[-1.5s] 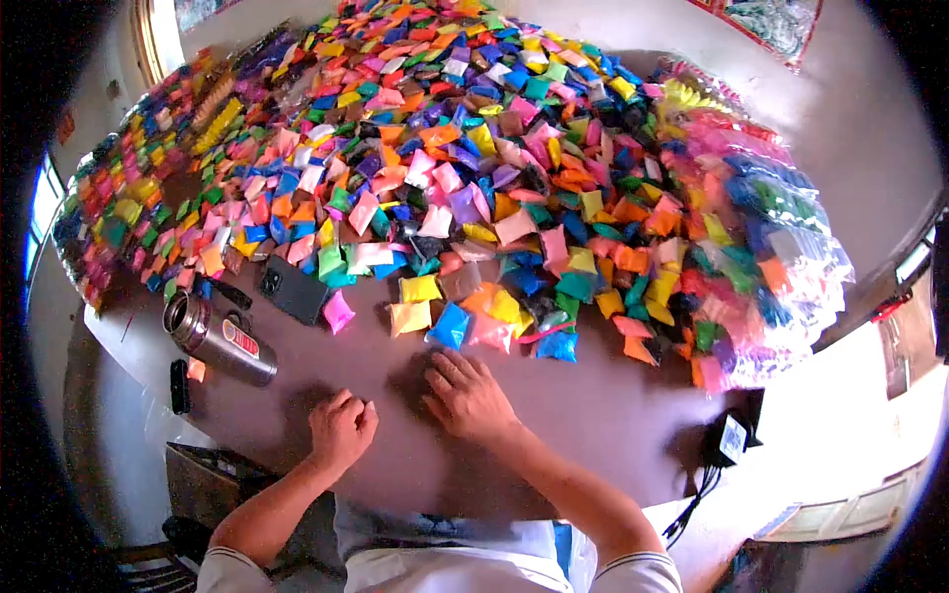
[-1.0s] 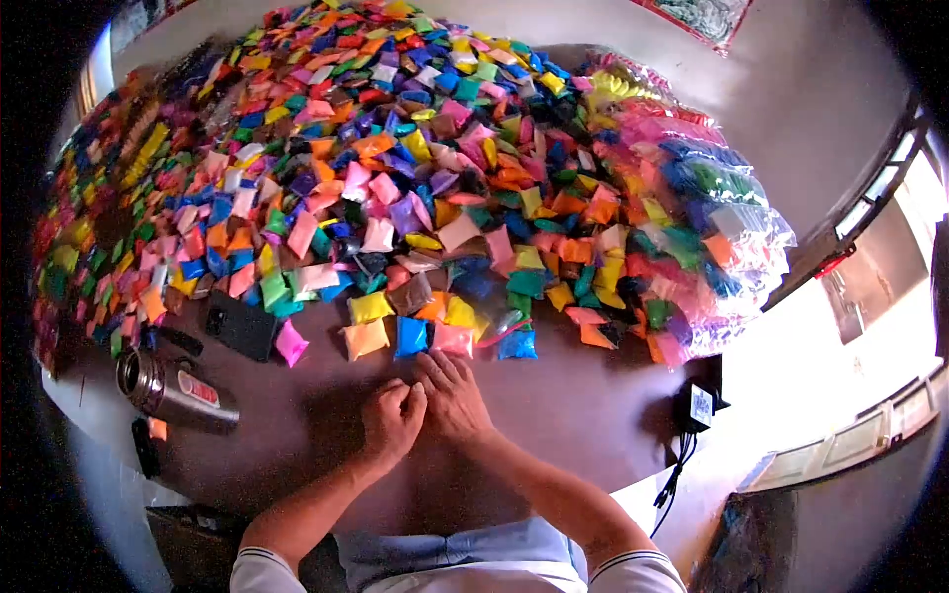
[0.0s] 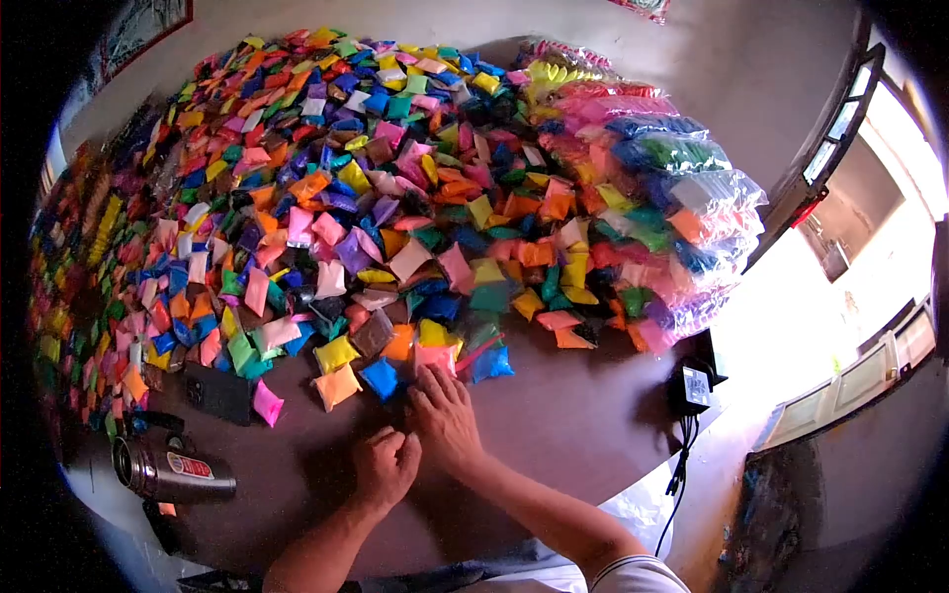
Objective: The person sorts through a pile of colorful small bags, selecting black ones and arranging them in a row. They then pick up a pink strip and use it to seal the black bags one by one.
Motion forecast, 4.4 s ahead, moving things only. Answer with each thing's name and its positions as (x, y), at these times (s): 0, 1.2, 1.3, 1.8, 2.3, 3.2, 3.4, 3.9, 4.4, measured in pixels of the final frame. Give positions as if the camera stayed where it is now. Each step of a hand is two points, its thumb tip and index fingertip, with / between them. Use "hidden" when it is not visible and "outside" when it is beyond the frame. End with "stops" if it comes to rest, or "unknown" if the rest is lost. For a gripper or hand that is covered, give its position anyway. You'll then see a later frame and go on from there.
orange small bag: (308, 185) (308, 185) (308, 185) (308, 185) (308, 185) (313, 194) (390, 330) (414, 374) (408, 367)
black small bag: (329, 310) (329, 310) (329, 310) (329, 310) (329, 310) (329, 310) (329, 310) (329, 310) (359, 338)
right hand: (414, 411)/(415, 387) (405, 381)/(405, 371) (404, 386)/(411, 385) (407, 371)/(411, 357) (401, 280)/(403, 251) (322, 200)/(323, 191) (406, 324)/(391, 322) (425, 383)/(425, 358) (329, 318)/(339, 298)

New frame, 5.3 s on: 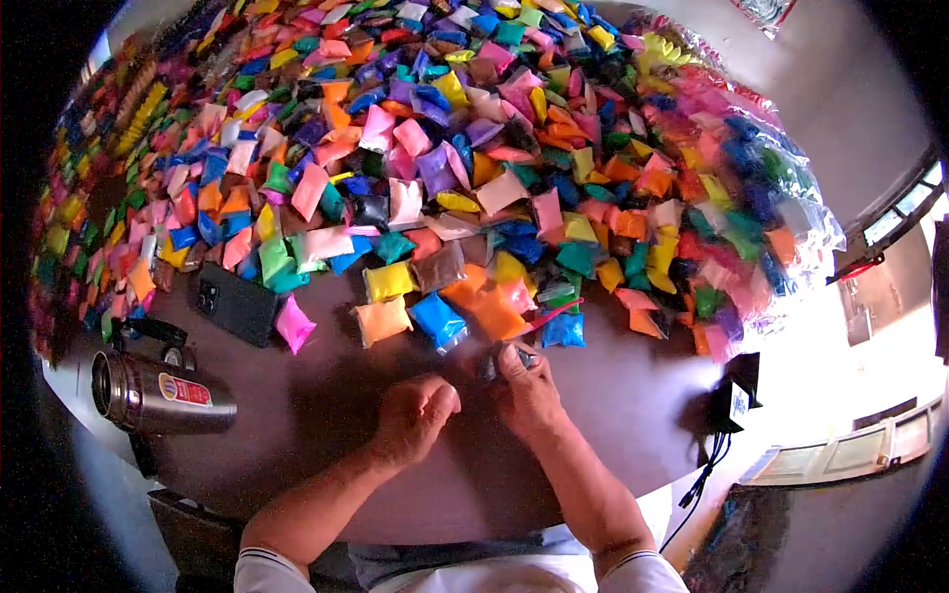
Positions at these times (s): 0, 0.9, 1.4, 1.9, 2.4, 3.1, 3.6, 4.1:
black small bag: (509, 360) (466, 373) (470, 374) (469, 371) (475, 384) (466, 373) stops
right hand: (503, 352)/(477, 353) (467, 372)/(460, 362) (473, 363)/(464, 368) (485, 366)/(470, 371) (486, 385)/(479, 369) (469, 389)/(465, 391) (478, 364)/(478, 377) (475, 363)/(470, 374)

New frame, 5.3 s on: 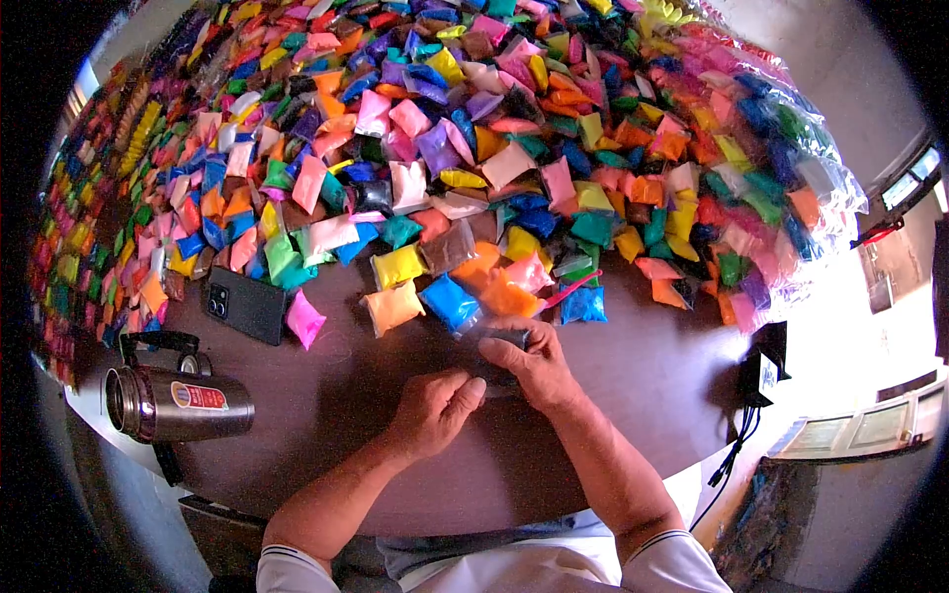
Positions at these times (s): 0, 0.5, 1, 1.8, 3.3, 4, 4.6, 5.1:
black small bag: (497, 356) (498, 362) (500, 362) (491, 352) (492, 359) (491, 356) (517, 324) (387, 367)
left hand: (481, 384)/(469, 400) (480, 384)/(470, 401) (481, 385)/(469, 401) (472, 379)/(467, 399) (485, 390)/(474, 404) (482, 386)/(470, 404) (494, 403)/(479, 410) (503, 439)/(503, 423)
right hand: (484, 345)/(480, 339) (496, 342)/(480, 335) (493, 349)/(480, 344) (492, 376)/(486, 376) (489, 365)/(484, 357) (496, 351)/(487, 355) (519, 323)/(517, 305) (391, 381)/(379, 335)

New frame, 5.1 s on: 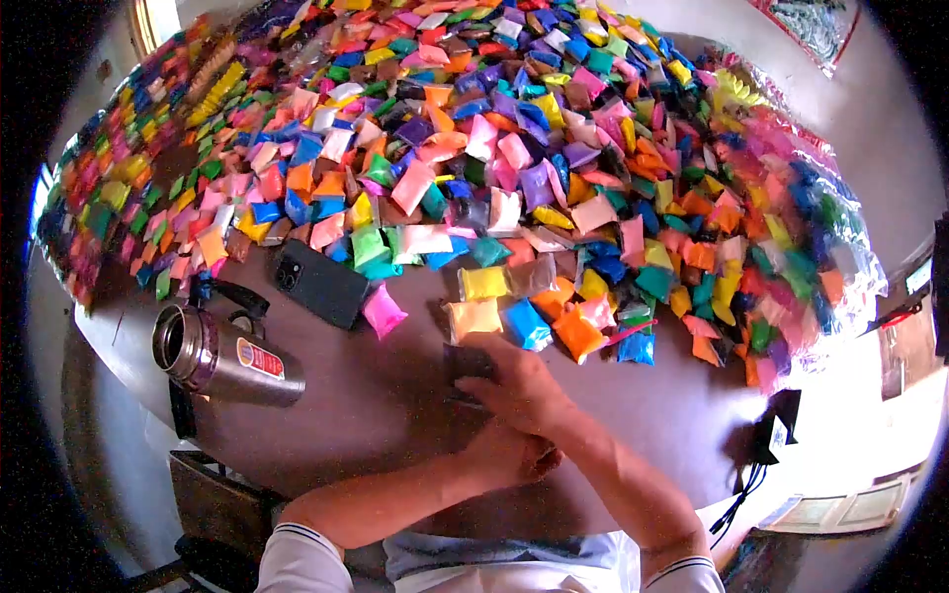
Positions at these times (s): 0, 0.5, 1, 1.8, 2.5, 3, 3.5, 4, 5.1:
black small bag: (469, 371) (424, 381) (430, 376) stops
black small bag: (472, 213) (472, 213) (472, 213) (583, 342) (575, 402) (574, 412) (576, 405) (571, 371) (449, 376)
left hand: (552, 454)/(554, 440) (548, 451)/(562, 432) (555, 450)/(554, 441) (563, 429)/(550, 431) (555, 426)/(543, 426) (560, 414)/(558, 416) (569, 429)/(552, 427) (568, 453)/(548, 450) (547, 415)/(543, 391)
right hand: (469, 384)/(467, 340) (443, 391)/(436, 363) (472, 271)/(472, 259) (563, 359)/(568, 334) (580, 398)/(567, 393) (604, 414)/(568, 383) (563, 419)/(570, 396) (569, 367)/(568, 353) (456, 388)/(464, 367)

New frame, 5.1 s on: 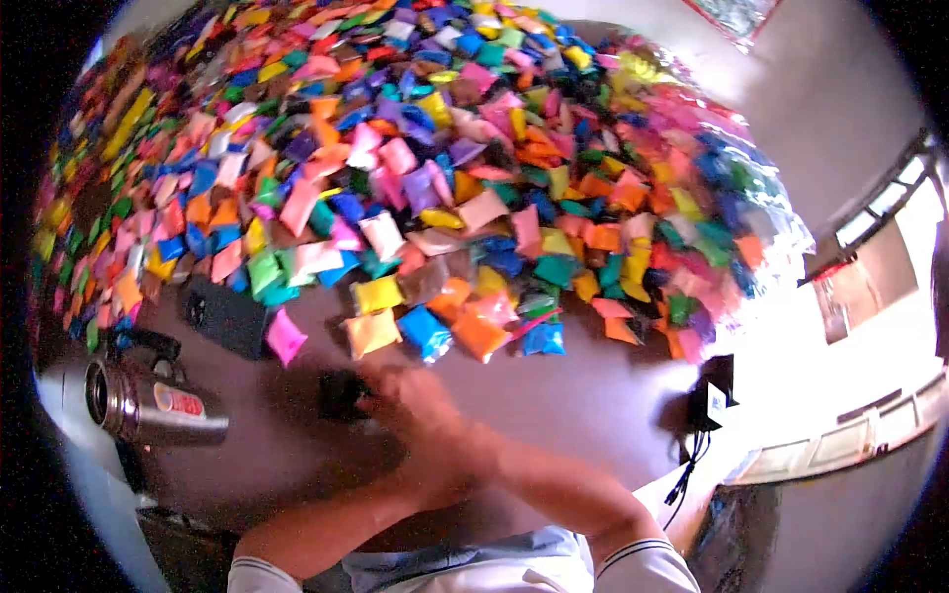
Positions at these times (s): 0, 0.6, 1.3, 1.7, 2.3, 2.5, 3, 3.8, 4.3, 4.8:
black small bag: hidden (665, 297) (657, 287) (630, 358) (499, 419) (502, 422) stops
black small bag: hidden (638, 330) (638, 330) (589, 353) (552, 378) stops
left hand: (462, 419)/(453, 396) (489, 468)/(480, 463) (494, 466)/(471, 468) (498, 464)/(475, 465) (480, 435)/(478, 431) (483, 442)/(475, 433) (498, 452)/(482, 441) (482, 435)/(473, 433) stops
right hand: (368, 404)/(372, 381) (541, 290)/(541, 286) (646, 316)/(654, 305) (633, 371)/(642, 343) (499, 422)/(490, 412) (499, 423)/(490, 421) (493, 423)/(494, 430) (499, 419)/(493, 430) (505, 414)/(501, 421) (518, 427)/(511, 415)

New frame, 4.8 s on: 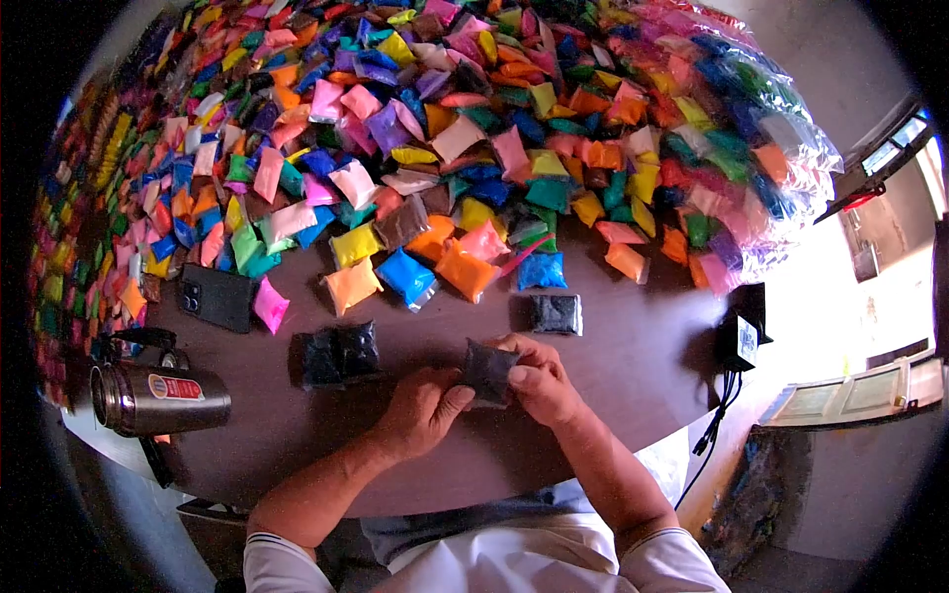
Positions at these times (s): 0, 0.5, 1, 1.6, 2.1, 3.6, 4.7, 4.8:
black small bag: (488, 372) (495, 377) (483, 372) (462, 435) (473, 476) (491, 484) stops
pink strip: (525, 254) (525, 254) (525, 254) (525, 254) (527, 265) (488, 502) (471, 485) (470, 475)
left hand: (472, 389)/(468, 385) (467, 396)/(463, 406) (479, 410)/(479, 389) (468, 460)/(471, 468) (476, 494)/(487, 505) (492, 508)/(499, 530) (490, 503)/(491, 527) (490, 503)/(489, 527)
right hand: (505, 376)/(499, 362) (495, 395)/(486, 372) (465, 384)/(474, 372) (525, 266)/(520, 257) (553, 271)/(544, 264) (506, 493)/(522, 491) (485, 478)/(510, 473) (483, 466)/(508, 461)

